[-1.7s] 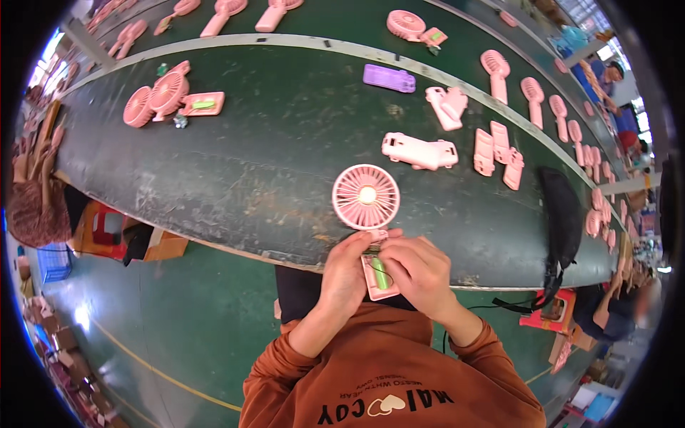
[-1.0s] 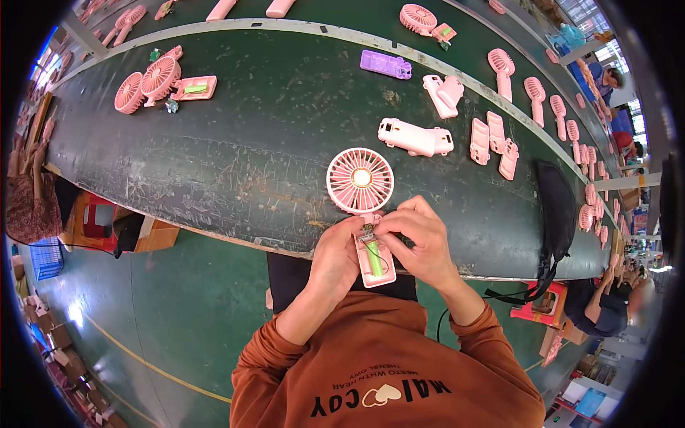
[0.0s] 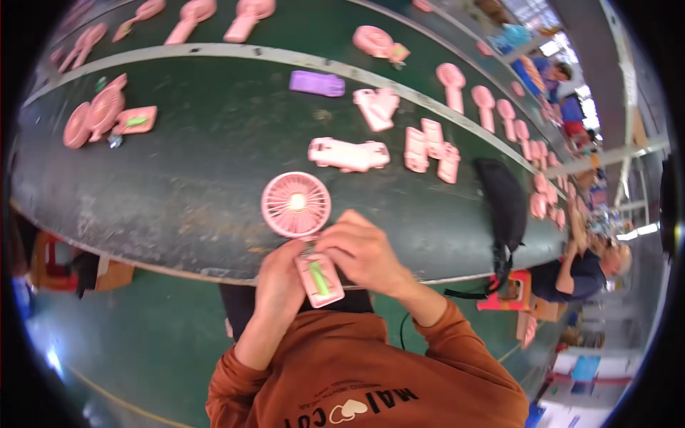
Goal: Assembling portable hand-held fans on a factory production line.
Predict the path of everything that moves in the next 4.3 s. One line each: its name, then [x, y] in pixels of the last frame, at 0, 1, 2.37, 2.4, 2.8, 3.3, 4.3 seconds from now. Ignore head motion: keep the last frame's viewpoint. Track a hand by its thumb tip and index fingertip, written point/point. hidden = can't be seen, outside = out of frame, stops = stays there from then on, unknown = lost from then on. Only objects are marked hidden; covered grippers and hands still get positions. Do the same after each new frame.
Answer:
pink hand-held fan: [301, 219] [235, 244] [231, 239] [226, 241] [210, 231] [186, 226] [246, 264]
pink handle cover: [334, 153] [334, 153] [323, 164] [322, 169] [313, 217] [263, 235] [316, 275]
left hand: [289, 242]/[303, 236] [297, 244]/[311, 239] [270, 216]/[275, 204] [270, 216]/[275, 203] [287, 210]/[284, 194] [261, 197]/[287, 188] [324, 253]/[316, 216]
right hand: [321, 251]/[318, 246] [332, 258]/[324, 252] [334, 176]/[335, 145] [335, 182]/[336, 150] [338, 224]/[342, 189] [316, 227]/[313, 199] [325, 275]/[325, 262]

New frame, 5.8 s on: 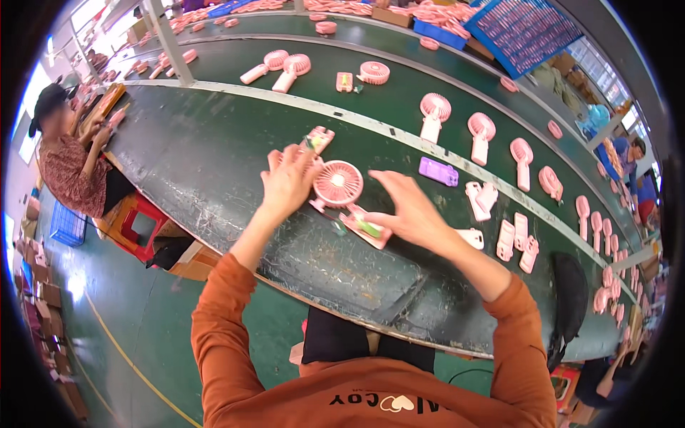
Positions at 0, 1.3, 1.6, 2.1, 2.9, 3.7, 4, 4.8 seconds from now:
pink hand-held fan: [344, 194] [445, 231] [434, 247] [436, 258] [429, 269] [440, 285] stops
pink hand-held fan: [296, 160] [302, 186] stops
left hand: [319, 171]/[313, 153] [372, 239]/[375, 230] [395, 268]/[397, 250] [419, 294]/[427, 283] [425, 284]/[437, 289] [433, 298]/[443, 299] stops
right hand: [375, 217]/[381, 175] [463, 246]/[476, 196] [449, 265]/[460, 208] [441, 248]/[432, 220] [452, 308]/[455, 289] [451, 315]/[457, 309] [444, 325]/[448, 318] [447, 318]/[450, 315]

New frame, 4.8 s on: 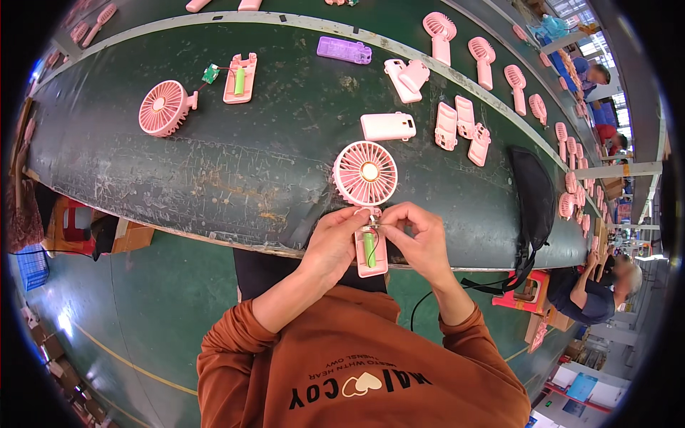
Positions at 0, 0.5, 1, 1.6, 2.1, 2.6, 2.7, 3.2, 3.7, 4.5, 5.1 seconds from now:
pink hand-held fan: [366, 192] [367, 192] [367, 193] [368, 195] [353, 184] [349, 184] [350, 184] [343, 183] [341, 179] [340, 177] [342, 173]
pink handle cover: [446, 126] [446, 126] [446, 126] [446, 126] [446, 126] [446, 126] [446, 126] [446, 127] [421, 190] [395, 199] [381, 208]
left hand: [363, 209]/[376, 210] [360, 210]/[371, 210] [359, 210]/[371, 210] [370, 225]/[379, 217] [363, 212]/[372, 199] [365, 216]/[368, 195] [365, 216]/[368, 195] [362, 208]/[369, 194] [367, 202]/[369, 189] [364, 193]/[371, 187] [353, 178]/[369, 178]
right hand: [384, 227]/[386, 223] [386, 221]/[385, 216] [386, 229]/[382, 222] [379, 225]/[381, 222] [369, 234]/[377, 225] [377, 218]/[383, 221] [378, 214]/[386, 220] [462, 138]/[447, 114] [428, 185]/[424, 190] [403, 215]/[410, 186] [387, 226]/[393, 195]

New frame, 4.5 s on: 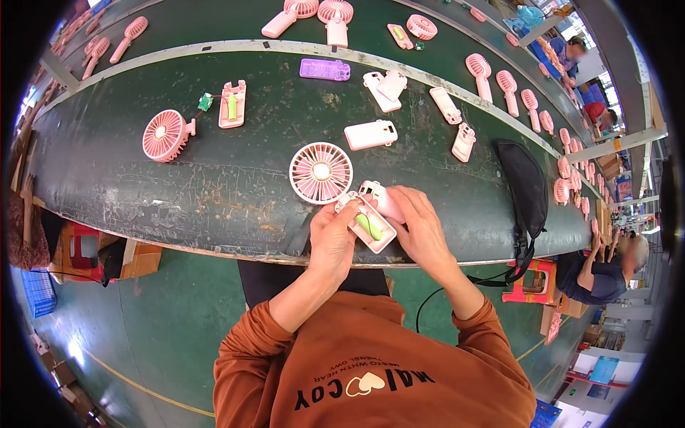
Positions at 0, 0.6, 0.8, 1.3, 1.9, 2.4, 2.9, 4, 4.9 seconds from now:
pink hand-held fan: [331, 187] [326, 184] [329, 184] [341, 190] [424, 60] outside [226, 24] outside [380, 10]
pink handle cover: [383, 202] [364, 211] [361, 212] [371, 228] [450, 87] [311, 22] [273, 55] [327, 16] [369, 22]
pink hand-held fan: [418, 28] [418, 28] [418, 28] [418, 28] [418, 28] [418, 28] [418, 28] [418, 28] [484, 67]
left hand: [354, 200]/[361, 195] [342, 187]/[357, 186] [362, 197]/[366, 189] [371, 223]/[375, 196] [269, 202]/[270, 182] [227, 203]/[221, 186] [276, 94]/[271, 78] [298, 123]/[287, 97] [303, 135]/[303, 111]
right hand: [395, 218]/[398, 189] [379, 229]/[380, 198] [382, 232]/[381, 200] [374, 252]/[371, 247] [438, 109]/[442, 92] [322, 45]/[310, 42] [292, 113]/[283, 102] [309, 52]/[319, 36] [461, 77]/[468, 80]

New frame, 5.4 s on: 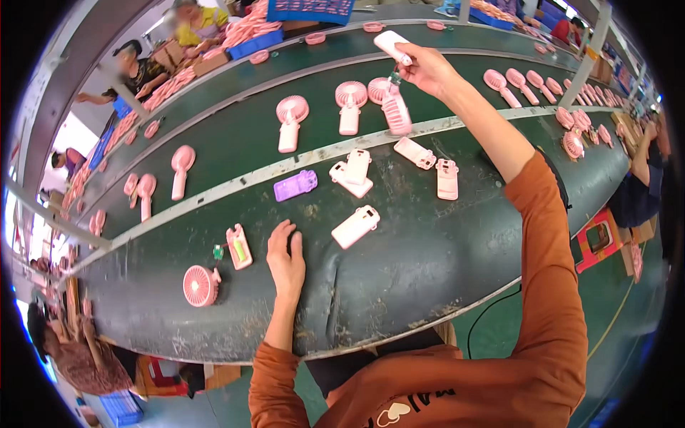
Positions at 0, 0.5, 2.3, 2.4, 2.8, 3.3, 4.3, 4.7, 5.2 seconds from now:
pink hand-held fan: [396, 98] [281, 281] [337, 282] [337, 283] [349, 300] [334, 293] [355, 291] [358, 287] [321, 282]
left hand: [296, 238]/[292, 229] [258, 289]/[297, 270] [358, 332]/[349, 312] [359, 334]/[349, 312] [353, 322]/[366, 315] [339, 307]/[355, 303] [361, 307]/[375, 302] [364, 307]/[373, 302] [317, 304]/[332, 298]
right hand: [396, 48]/[395, 55] [308, 294]/[293, 283] [336, 277]/[330, 254] [338, 278]/[331, 256] [341, 294]/[335, 278] [373, 308]/[350, 297] [371, 310]/[363, 305] [370, 316]/[365, 310] [603, 218]/[628, 198]

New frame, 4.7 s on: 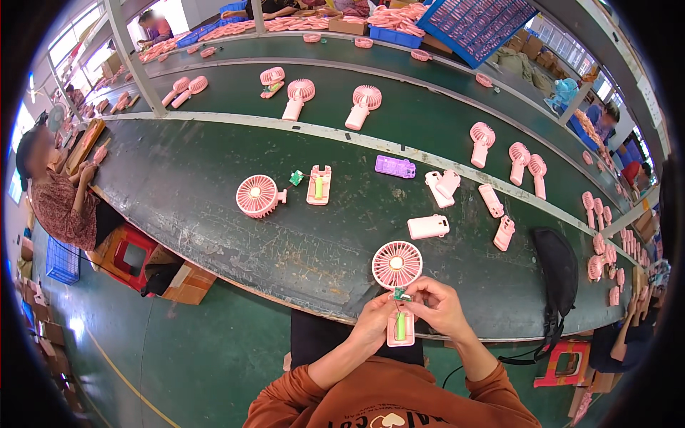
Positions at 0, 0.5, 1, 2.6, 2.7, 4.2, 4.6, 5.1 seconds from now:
pink hand-held fan: [398, 278] [367, 257] [243, 141] stops
left hand: [398, 296]/[407, 296] [370, 270]/[383, 273] [155, 318]/[155, 311] [321, 288]/[303, 261] [320, 286]/[303, 261] [309, 279]/[310, 274] [306, 274]/[309, 271] [326, 268]/[325, 261]
right hand: [408, 303]/[407, 296] [603, 310]/[624, 305] [586, 279]/[596, 224] [321, 301]/[333, 255] [320, 304]/[332, 257] [322, 308]/[331, 262] [321, 309]/[326, 257] [337, 297]/[343, 245]

